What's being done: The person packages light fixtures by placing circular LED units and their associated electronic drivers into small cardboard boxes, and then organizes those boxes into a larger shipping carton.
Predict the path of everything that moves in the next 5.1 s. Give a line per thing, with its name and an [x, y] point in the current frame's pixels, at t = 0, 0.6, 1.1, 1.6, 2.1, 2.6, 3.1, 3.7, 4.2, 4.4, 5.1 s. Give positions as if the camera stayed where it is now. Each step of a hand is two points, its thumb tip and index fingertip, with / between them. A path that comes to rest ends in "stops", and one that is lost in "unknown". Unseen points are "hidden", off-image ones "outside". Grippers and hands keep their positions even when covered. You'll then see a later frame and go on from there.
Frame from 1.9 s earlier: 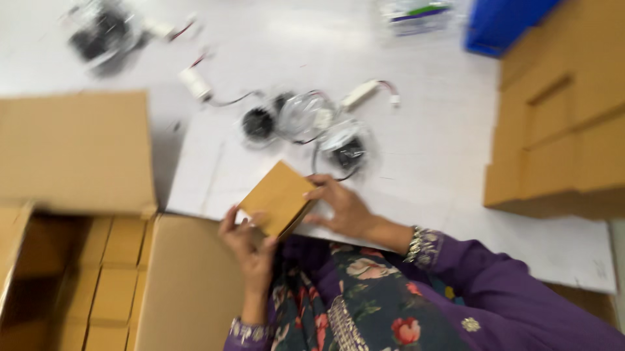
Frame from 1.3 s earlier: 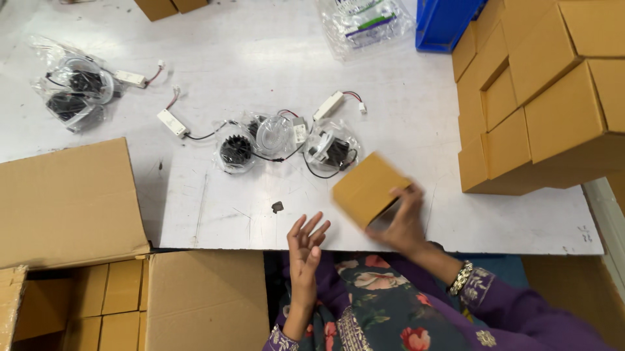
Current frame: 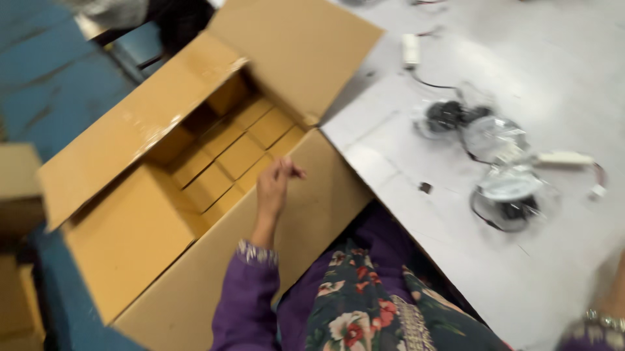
small brown cardboard box: hidden hidden [195, 60] [215, 83] [251, 95] [385, 187] [453, 179] [446, 184] [442, 185] [444, 188] [443, 190]
left hand: [289, 161]/[298, 171] [232, 109]/[206, 102] [204, 58]/[163, 52] [198, 75]/[212, 79] [238, 109]/[221, 97] [385, 215]/[370, 156] [414, 217]/[409, 191] [419, 214]/[415, 184] [423, 234]/[433, 198] [420, 233]/[429, 206] [415, 226]/[419, 206]

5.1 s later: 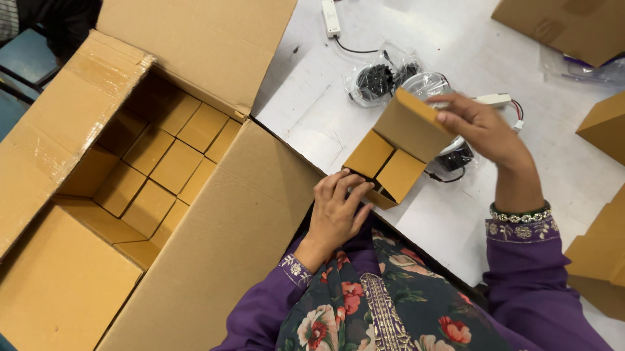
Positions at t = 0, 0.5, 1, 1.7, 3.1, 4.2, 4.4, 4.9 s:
small brown cardboard box: [389, 164] [383, 164] [342, 132] [356, 136] [364, 160] [343, 142] [342, 140] [366, 118]
round LED light in plastic bag: [453, 151] [453, 151] [453, 151] [453, 151] [453, 151] [449, 137] [446, 137] [463, 144]
left hand: [369, 204]/[369, 185] [360, 200]/[367, 182] [365, 200]/[366, 153] [369, 195]/[375, 174] [348, 186]/[326, 144] [300, 121]/[302, 128] [298, 112]/[303, 117] [316, 147]/[310, 139]
right hand: [440, 120]/[432, 102] [414, 126]/[410, 111] [371, 186]/[383, 142] [370, 165]/[378, 132] [406, 154]/[393, 151] [435, 159]/[458, 121] [435, 156]/[454, 124] [439, 164]/[487, 141]

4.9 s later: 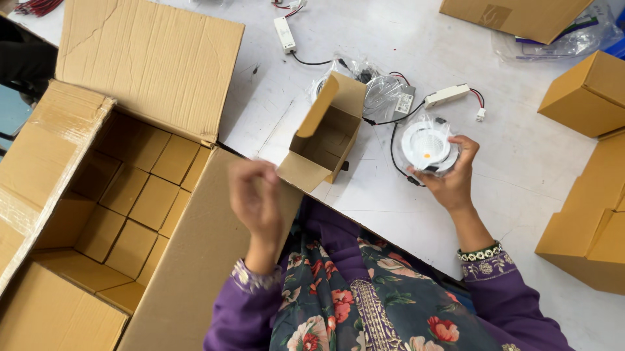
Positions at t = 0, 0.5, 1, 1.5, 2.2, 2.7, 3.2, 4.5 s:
small brown cardboard box: [324, 138] [324, 138] [324, 138] [332, 131] [336, 149] [347, 158] [359, 162] [368, 152]
round LED light in plastic bag: [429, 145] [401, 186] [393, 183] [448, 158] [354, 159] [342, 173] [357, 172] [357, 172]
white LED driver with wires: [403, 102] [403, 102] [403, 102] [403, 102] hidden hidden hidden [440, 162]
left hand: [281, 171]/[274, 164] [377, 185]/[378, 179] [367, 188]/[368, 179] [338, 174]/[316, 126] [306, 134]/[306, 145] [312, 141]/[313, 149] [303, 164]/[299, 166] [380, 199]/[356, 138]
right hand: [410, 167]/[450, 141] [388, 200]/[435, 157] [383, 211]/[424, 148] [456, 175]/[436, 141] [372, 172]/[375, 125] [358, 180]/[353, 158] [455, 103]/[454, 91] [465, 170]/[430, 158]

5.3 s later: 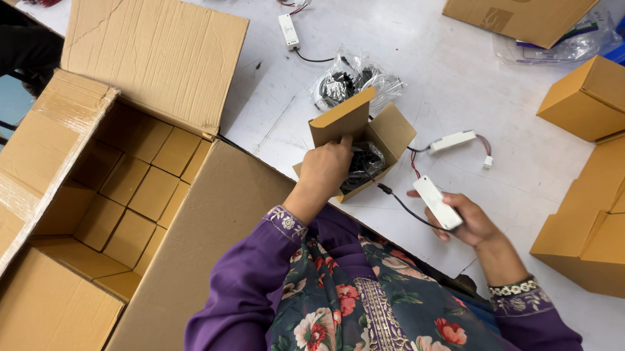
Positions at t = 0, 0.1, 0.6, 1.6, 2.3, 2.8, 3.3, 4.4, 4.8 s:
small brown cardboard box: [359, 151] [358, 150] [358, 151] [358, 154] [355, 158] [353, 158] [354, 161] [356, 167] [351, 166]
white LED driver with wires: [437, 203] [444, 210] [429, 215] [378, 138] [337, 155] [329, 158] stops
white LED driver with wires: [452, 142] [443, 156] [438, 184] hidden hidden hidden hidden hidden [447, 182]
left hand: [345, 156]/[343, 146] [341, 158]/[343, 147] [353, 136]/[348, 134] [368, 185]/[374, 167] [366, 195]/[365, 168] [365, 194]/[360, 189] [349, 191]/[342, 185] [334, 191]/[327, 177] [336, 193]/[317, 125]
right hand: [446, 197]/[412, 198] [452, 201]/[416, 204] [436, 205]/[409, 216] [394, 147]/[391, 124] [362, 153]/[358, 151] [394, 172]/[391, 160] [384, 192]/[380, 181] [419, 147]/[417, 140] [365, 171]/[368, 138]

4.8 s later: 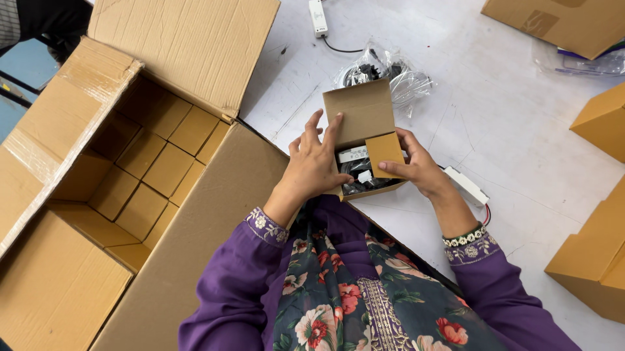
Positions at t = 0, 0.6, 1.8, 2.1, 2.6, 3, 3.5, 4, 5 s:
small brown cardboard box: [369, 158] [372, 159] [380, 156] [381, 157] [380, 157] [380, 157] [378, 156] [381, 158] [380, 165]
left hand: [351, 184]/[339, 112] [319, 161]/[314, 152] [361, 184]/[363, 167] [354, 171]/[357, 162] [350, 175]/[352, 174] [369, 166]/[372, 168] [364, 175]/[361, 172] [345, 159]/[335, 133] [358, 195]/[355, 181]
right hand: [383, 164]/[389, 131] [382, 164]/[400, 117] [381, 121]/[389, 105] [380, 121]/[388, 105] [379, 123]/[388, 108] [379, 123]/[387, 106] [377, 123]/[385, 106] [383, 122]/[388, 106] [393, 195]/[389, 181]

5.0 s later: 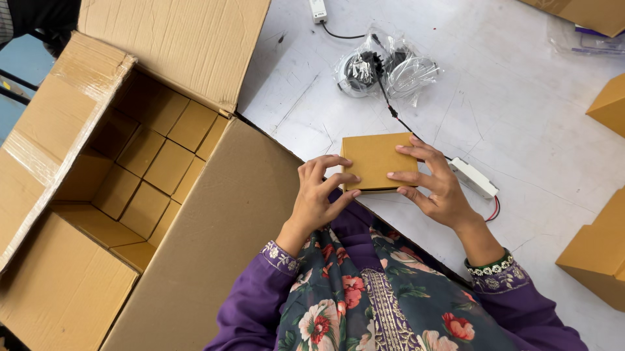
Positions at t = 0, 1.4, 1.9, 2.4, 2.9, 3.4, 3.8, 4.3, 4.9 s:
small brown cardboard box: [380, 163] hidden outside hidden hidden hidden hidden hidden hidden
large open shipping carton: [134, 180] [134, 180] [134, 180] [134, 180] [118, 208] [131, 195] [132, 191] [137, 190] [161, 189]
left hand: [359, 193]/[356, 179] [311, 212]/[313, 202] [291, 207]/[290, 196] [156, 190]/[154, 188] [220, 186]/[196, 178] [225, 211]/[203, 206] [220, 204]/[199, 194] [223, 207]/[204, 198] [115, 156]/[112, 163]

